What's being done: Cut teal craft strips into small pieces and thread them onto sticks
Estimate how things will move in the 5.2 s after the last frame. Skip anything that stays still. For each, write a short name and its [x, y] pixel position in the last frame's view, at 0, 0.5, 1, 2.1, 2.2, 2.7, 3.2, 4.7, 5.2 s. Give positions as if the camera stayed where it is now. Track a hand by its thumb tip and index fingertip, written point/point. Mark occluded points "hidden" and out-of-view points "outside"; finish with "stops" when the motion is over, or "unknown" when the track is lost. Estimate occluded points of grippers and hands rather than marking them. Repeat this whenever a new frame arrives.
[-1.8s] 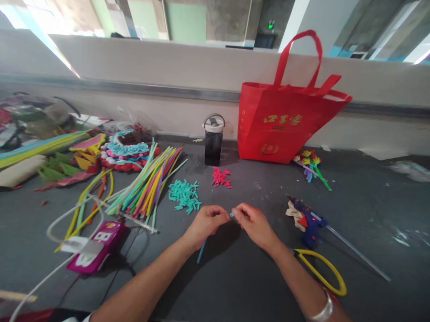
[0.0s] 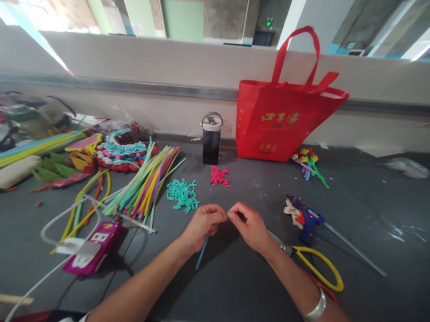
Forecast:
blue pipe cleaner: [204, 247] [209, 244] [208, 245] [210, 243] [210, 244] [211, 242] [203, 243] [212, 253] [209, 250]
right hand: [230, 214]/[231, 220] [231, 209]/[233, 219] [231, 208]/[234, 218] [234, 207]/[232, 208] [233, 208]/[233, 210] [232, 210]/[231, 210] [233, 210]/[234, 216] [234, 207]/[232, 215] [233, 209]/[231, 208]

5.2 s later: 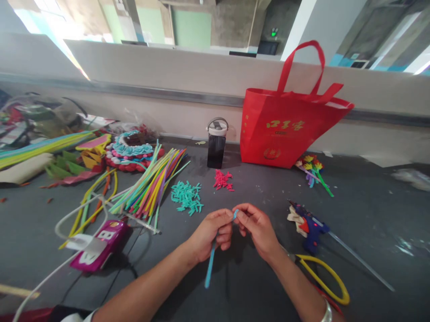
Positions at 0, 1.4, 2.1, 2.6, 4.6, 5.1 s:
blue pipe cleaner: [213, 252] [213, 254] [210, 251] [246, 221] [242, 237] [243, 241]
light green pipe cleaner: hidden hidden hidden hidden [166, 203] [253, 201]
left hand: [233, 213]/[233, 222] [237, 221]/[234, 226] [237, 217]/[237, 225] [248, 232]/[250, 243] [160, 220]/[153, 226] [238, 230]/[235, 231]
right hand: [238, 212]/[235, 212] [238, 220]/[236, 224] [246, 207]/[243, 209] [256, 201]/[256, 203] [244, 206]/[247, 199] [248, 209]/[244, 211]

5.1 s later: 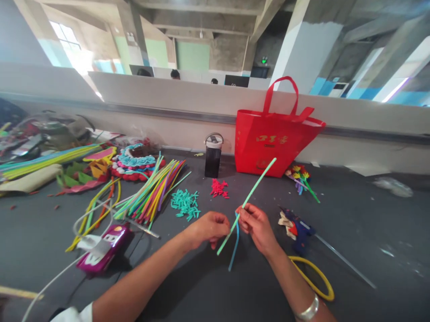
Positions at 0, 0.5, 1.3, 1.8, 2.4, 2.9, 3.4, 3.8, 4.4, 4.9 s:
light green pipe cleaner: [245, 204] [233, 217] [279, 196] [261, 201] [249, 207] [238, 211] [224, 212] [230, 210] [225, 206] [233, 212]
left hand: [232, 230]/[229, 231] [231, 222]/[233, 223] [221, 266]/[217, 269] outside [202, 294]/[205, 303] [237, 216]/[237, 217] [226, 216]/[225, 216] [228, 212]/[233, 214] [227, 206]/[228, 205] [231, 214]/[234, 215]
right hand: [240, 211]/[238, 214] [236, 211]/[234, 212] [273, 197]/[274, 198] [260, 202]/[260, 205] [249, 209]/[248, 208] [239, 211]/[236, 211] [245, 210]/[242, 205] [247, 207]/[243, 202] [228, 221]/[224, 221] [240, 210]/[237, 211]

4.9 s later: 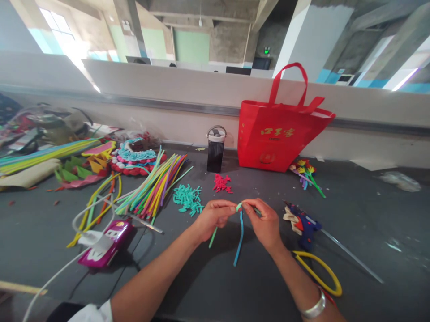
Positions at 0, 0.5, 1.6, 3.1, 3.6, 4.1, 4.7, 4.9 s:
light green pipe cleaner: [238, 207] [234, 203] [236, 209] [234, 214] [238, 218] [241, 218] [238, 211] [238, 212]
left hand: [236, 209]/[239, 210] [234, 204]/[236, 203] [236, 208]/[235, 211] [234, 208]/[229, 215] [237, 207]/[232, 218] [238, 212]/[237, 220] stops
right hand: [245, 205]/[241, 206] [238, 211]/[233, 213] [240, 209]/[235, 206] [237, 212]/[232, 209] [239, 211]/[235, 214] [242, 210]/[238, 214] stops

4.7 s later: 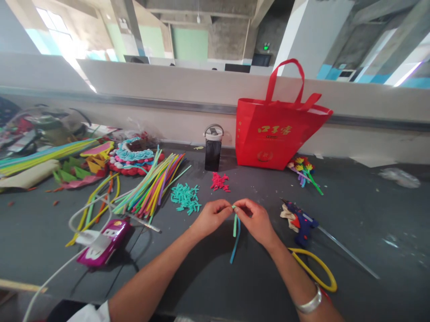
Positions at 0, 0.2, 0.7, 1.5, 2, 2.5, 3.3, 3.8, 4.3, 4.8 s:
left hand: [232, 208]/[231, 216] [233, 210]/[232, 216] [231, 214]/[231, 218] [227, 210]/[228, 216] [232, 209]/[232, 214] [228, 216]/[229, 222] [226, 214]/[228, 220] [231, 207]/[231, 212] [228, 208]/[231, 213] [226, 217]/[228, 223]
right hand: [237, 209]/[234, 209] [237, 210]/[234, 210] [237, 210]/[233, 208] [235, 215]/[232, 218] [235, 209]/[233, 213] [237, 210]/[234, 214] [236, 211]/[233, 215] [236, 209]/[233, 213] [234, 210]/[231, 214] [236, 210]/[234, 213]

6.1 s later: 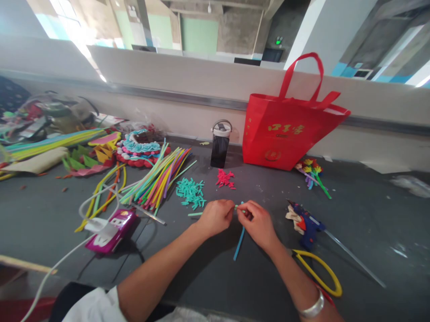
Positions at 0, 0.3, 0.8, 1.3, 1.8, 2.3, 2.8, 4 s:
light green pipe cleaner: [236, 207] [241, 212] [237, 204] [198, 207] [237, 208] [243, 214] [244, 210] [238, 213]
left hand: [229, 211]/[232, 216] [235, 214]/[237, 221] [233, 206]/[236, 210] [231, 209]/[234, 213] [231, 210]/[237, 214] [236, 217]/[242, 220] [239, 213]/[243, 215] [237, 212]/[235, 213]

